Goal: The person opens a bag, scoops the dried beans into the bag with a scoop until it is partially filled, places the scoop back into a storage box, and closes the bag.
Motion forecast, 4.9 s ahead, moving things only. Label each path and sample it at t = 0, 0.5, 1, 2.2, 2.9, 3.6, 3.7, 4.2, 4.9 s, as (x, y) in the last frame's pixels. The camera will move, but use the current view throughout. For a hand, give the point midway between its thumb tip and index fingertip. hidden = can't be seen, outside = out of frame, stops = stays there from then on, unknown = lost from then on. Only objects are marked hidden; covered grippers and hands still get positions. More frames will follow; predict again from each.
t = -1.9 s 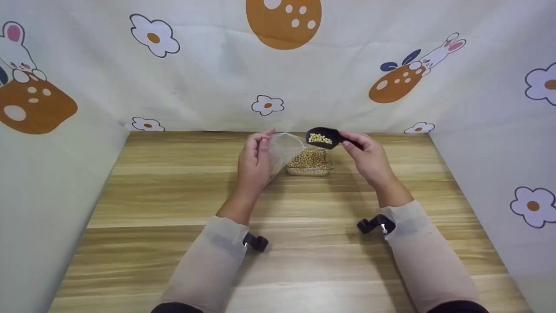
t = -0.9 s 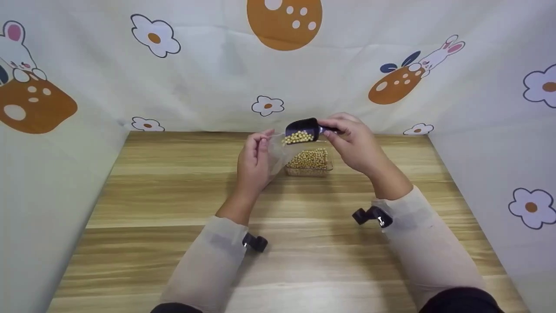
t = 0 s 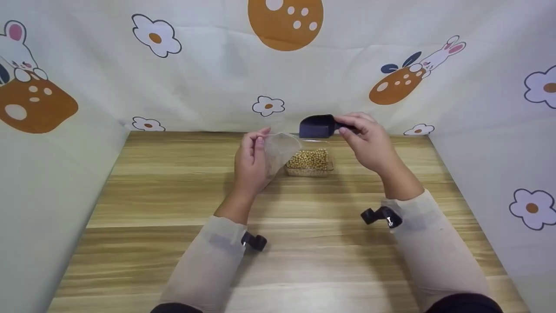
black plastic scoop: (324, 127) (332, 144) (325, 156) (310, 161) (316, 156) (328, 145) (328, 143) (321, 131) (304, 130)
right hand: (333, 126) (339, 143) (330, 154) (313, 161) (322, 157) (336, 147) (337, 144) (333, 134) (313, 130)

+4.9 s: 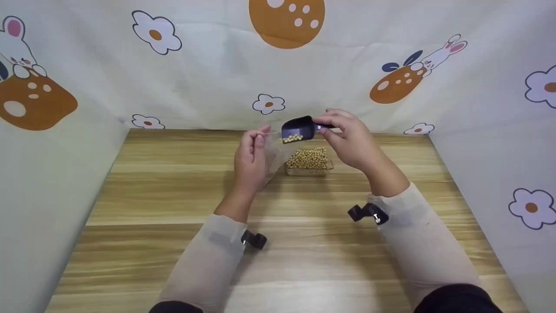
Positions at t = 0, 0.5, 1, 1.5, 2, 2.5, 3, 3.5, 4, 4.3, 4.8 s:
black plastic scoop: (305, 129) (306, 123) (327, 124) (325, 134) (315, 150) (311, 156) (311, 162) stops
translucent zip bag: (276, 154) (277, 153) (277, 153) (277, 153) (277, 153) (278, 153) (278, 153) (277, 153) (277, 154) (276, 153) (264, 157)
left hand: (261, 139) (260, 138) (260, 138) (260, 138) (260, 138) (261, 139) (261, 138) (261, 139) (260, 139) (260, 139) (248, 142)
right hand: (313, 128) (316, 125) (336, 125) (334, 136) (323, 151) (318, 156) (324, 146) (307, 140) (294, 143) (290, 144) (274, 147)

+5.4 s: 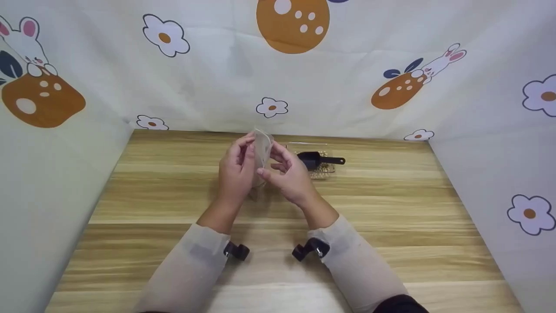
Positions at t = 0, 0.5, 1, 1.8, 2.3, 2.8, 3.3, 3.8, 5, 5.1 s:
translucent zip bag: (261, 157) (253, 162) (253, 164) (258, 167) (259, 167) (259, 167) (261, 169) stops
left hand: (250, 145) (236, 137) (234, 135) (234, 141) (238, 142) (237, 143) (238, 144) (248, 148) stops
right hand: (261, 157) (260, 161) (261, 161) (278, 149) (277, 150) (276, 152) (278, 151) (273, 153) stops

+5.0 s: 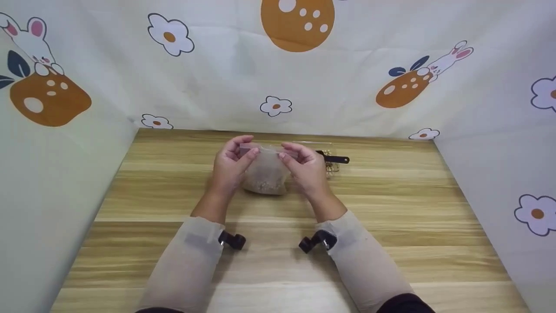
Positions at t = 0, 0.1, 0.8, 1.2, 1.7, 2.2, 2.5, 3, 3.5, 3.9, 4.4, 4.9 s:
left hand: (252, 146) (255, 148) (258, 151) (259, 150) stops

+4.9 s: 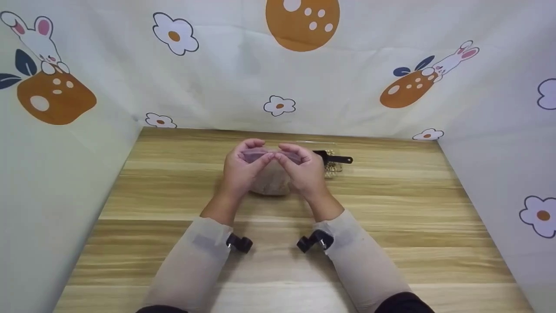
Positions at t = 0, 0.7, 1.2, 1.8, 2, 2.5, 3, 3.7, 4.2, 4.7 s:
translucent zip bag: (272, 173) (271, 170) (273, 169) (275, 172) (275, 172) (275, 172) (273, 170) (275, 167) (274, 166) (273, 162)
left hand: (266, 151) (254, 146) (251, 142) (267, 150) (268, 150) (268, 150) (257, 146) (244, 142) (243, 142) (241, 139)
right hand: (274, 153) (281, 150) (286, 147) (278, 152) (276, 153) (277, 153) (283, 150) (294, 147) (296, 144) (299, 140)

